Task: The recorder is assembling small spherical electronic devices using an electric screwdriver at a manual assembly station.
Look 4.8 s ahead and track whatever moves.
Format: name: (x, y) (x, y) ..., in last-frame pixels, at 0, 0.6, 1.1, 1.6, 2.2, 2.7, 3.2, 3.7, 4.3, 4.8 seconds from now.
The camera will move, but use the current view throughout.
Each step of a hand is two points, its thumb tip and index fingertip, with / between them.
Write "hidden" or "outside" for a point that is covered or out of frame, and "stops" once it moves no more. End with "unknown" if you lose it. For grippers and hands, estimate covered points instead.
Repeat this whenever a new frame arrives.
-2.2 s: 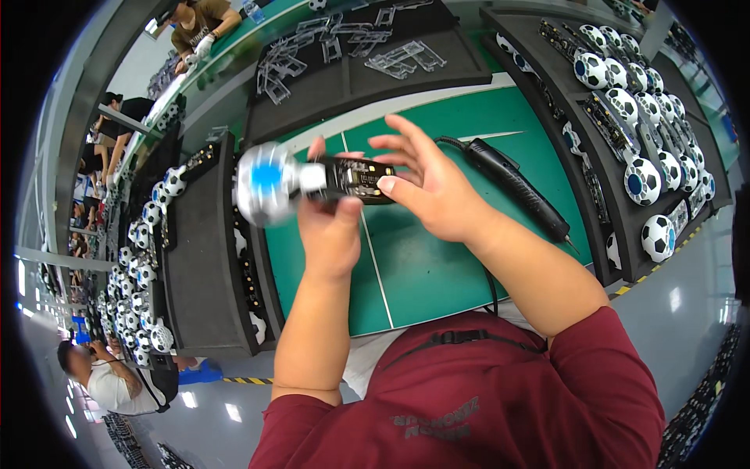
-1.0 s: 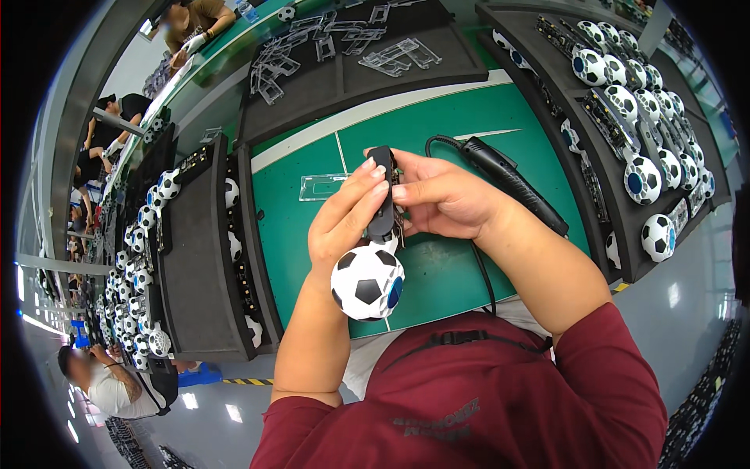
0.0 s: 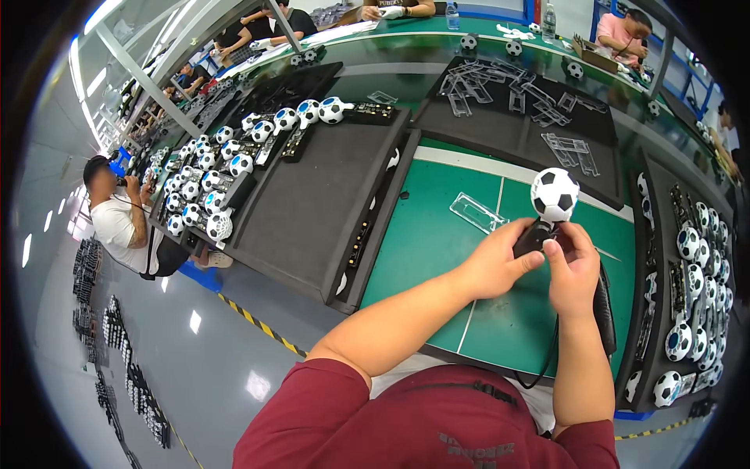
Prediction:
soccer-ball device with black circuit-board handle: (545, 217) (526, 167) (416, 159) (457, 166) (445, 207) (434, 240) (505, 296) (510, 300) (506, 300) (503, 311)
left hand: (544, 260)/(539, 231) (508, 222)/(498, 178) (381, 140)/(402, 117) (440, 169)/(452, 142) (396, 186)/(407, 161) (392, 211)/(407, 188) (490, 328)/(491, 315) (490, 299)/(491, 313) (489, 321)/(480, 315) (477, 310)/(476, 324)
right hand: (544, 247)/(552, 225) (548, 232)/(549, 209) (536, 236)/(537, 217) (532, 239)/(535, 218) (572, 235)/(575, 197) (468, 230)/(473, 186) (512, 277)/(506, 248) (513, 287)/(531, 253) (512, 291)/(529, 261) (511, 301)/(526, 269)

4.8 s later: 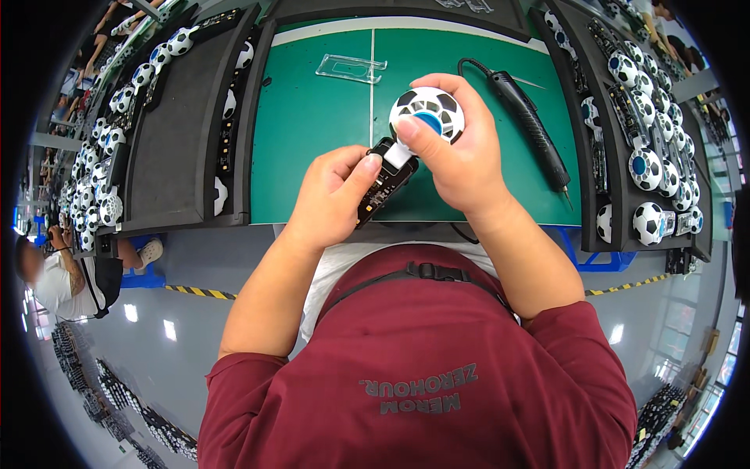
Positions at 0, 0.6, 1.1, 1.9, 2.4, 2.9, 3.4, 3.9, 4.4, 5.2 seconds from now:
soccer-ball device with black circuit-board handle: (402, 149) (241, 166) (107, 297) (586, 136) (607, 164) (626, 197) (388, 162) (431, 169) (428, 167) (419, 163)
black corded electric screwdriver: (532, 129) (532, 129) (532, 129) (532, 129) (532, 129) (532, 129) (527, 116) (570, 49) (491, 24) (493, 78)
left hand: (373, 160)/(380, 179) (247, 199)/(267, 148) (129, 363)/(102, 306) (380, 205)/(299, 66) (284, 180)/(273, 138) (339, 197)/(342, 153) (362, 199)/(357, 155) (390, 189)/(391, 151) (388, 190)/(391, 150) (392, 166)/(390, 140)
right hand: (402, 127)/(411, 89) (383, 136)/(378, 92) (341, 179)/(338, 162) (613, 154)/(586, 69) unknown

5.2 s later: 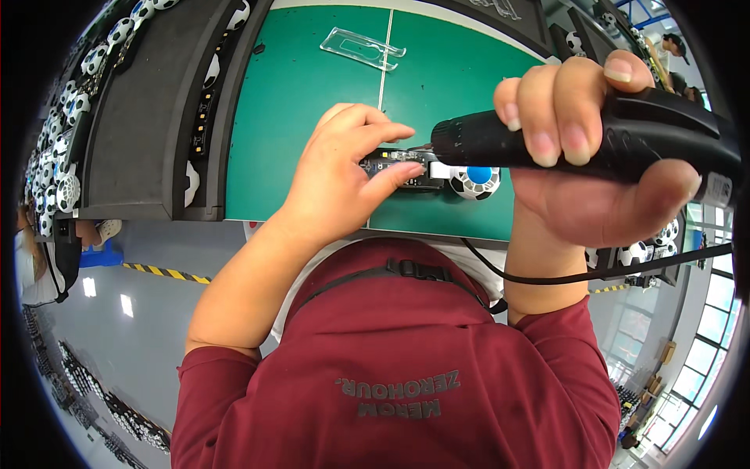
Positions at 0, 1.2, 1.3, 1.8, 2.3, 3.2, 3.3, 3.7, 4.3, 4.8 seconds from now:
soccer-ball device with black circuit-board handle: (431, 171) (429, 202) (420, 193) (428, 178) (416, 174) (377, 180) (373, 185) (378, 197) (401, 185) (396, 188)
black corded electric screwdriver: (586, 138) (577, 171) (577, 162) (552, 104) (530, 79) (506, 92) (500, 102) (486, 121) (540, 158) (534, 150)
left hand: (400, 169)/(402, 141) (403, 186)/(393, 174) (401, 191)/(393, 172) (377, 182)/(369, 148) (372, 181)/(369, 144) (365, 165)/(360, 136) (360, 165)/(358, 142) (369, 171)/(368, 144) (372, 183)/(375, 146) (368, 186)/(372, 147)
right hand: (696, 200)/(629, 41) (672, 233)/(589, 78) (670, 217)/(581, 70) (548, 100)/(465, 45) (521, 56)/(440, 31) (619, 83)/outside (629, 97)/(460, 7) (614, 148)/(443, 36) (577, 190)/(485, 101) (530, 195)/(449, 118)

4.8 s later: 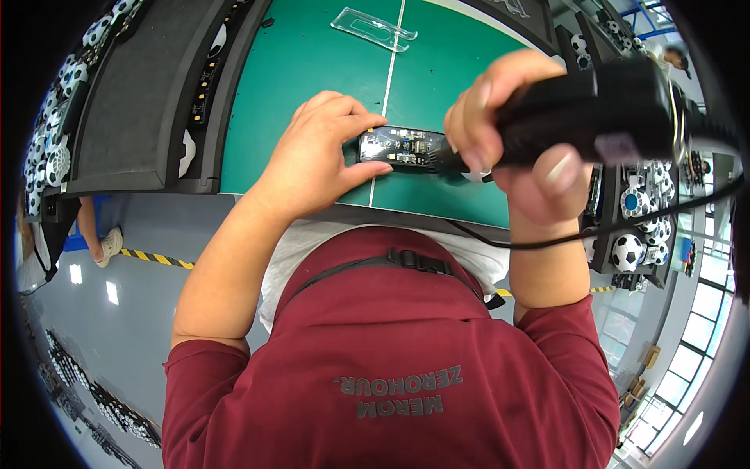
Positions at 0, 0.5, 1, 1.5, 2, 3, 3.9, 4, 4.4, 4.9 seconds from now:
soccer-ball device with black circuit-board handle: (420, 150) (406, 136) (393, 139) (374, 151) (391, 155) hidden (436, 150) (435, 148) (417, 157) (418, 161)
black corded electric screwdriver: (562, 120) (455, 13) (503, 40) (503, 68) (497, 76) (439, 12) (564, 57) (567, 75) (515, 92) (507, 104)
left hand: (371, 164)/(378, 124) (364, 159)/(360, 119) (349, 141)/(351, 107) (348, 141)/(346, 136) (350, 148)/(350, 141) unknown
right hand: (562, 158)/(477, 87) outside (528, 12)/outside (557, 73)/(445, 3) (537, 60)/(401, 8) (365, 14)/(355, 4) (618, 54)/(559, 2) (650, 88)/(575, 6) (654, 147)/(494, 7) (619, 157)/(438, 32)

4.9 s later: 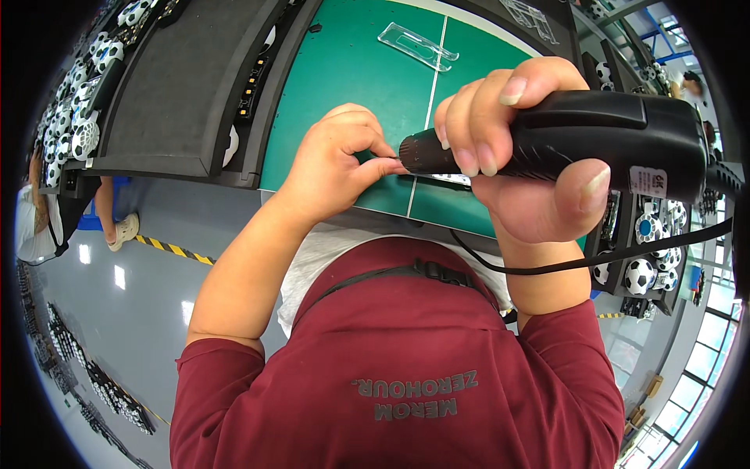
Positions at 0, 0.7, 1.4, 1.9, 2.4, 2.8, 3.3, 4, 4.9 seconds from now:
soccer-ball device with black circuit-board handle: (455, 179) (452, 184) (447, 184) (444, 184) (480, 175) (453, 156) (449, 158) (454, 161) (454, 161)
black corded electric screwdriver: (557, 141) (552, 148) (547, 144) (526, 126) (576, 111) (557, 133) (561, 152) stops
left hand: (399, 168)/(388, 161) (396, 178)/(392, 163) (406, 176)/(415, 139) (405, 175)/(411, 142) (432, 186)/(446, 148) (426, 174)/(426, 138) (409, 180)/(411, 126) unknown
right hand: (639, 190)/(509, 73) (625, 194)/(495, 84) (550, 183)/(466, 82) (476, 150)/(429, 94) (552, 123)/(565, 121) (532, 126)/(547, 101) outside unknown

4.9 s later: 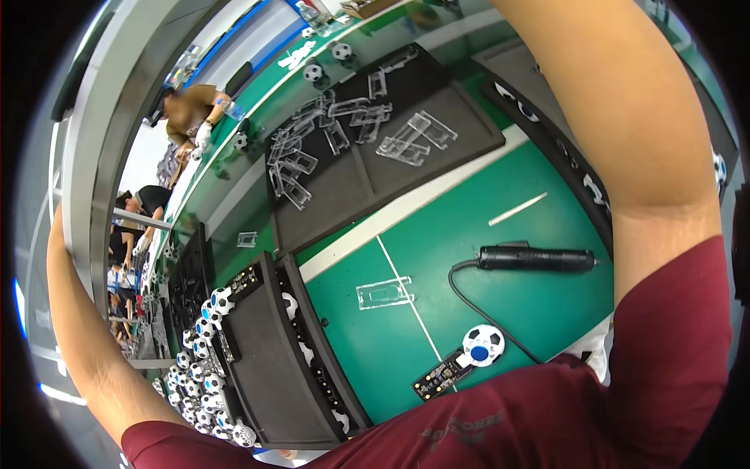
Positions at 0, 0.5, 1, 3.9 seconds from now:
left hand: (219, 138)/(201, 167) (159, 157)/(148, 183) (83, 180)/(88, 184) (375, 292)/(375, 271)

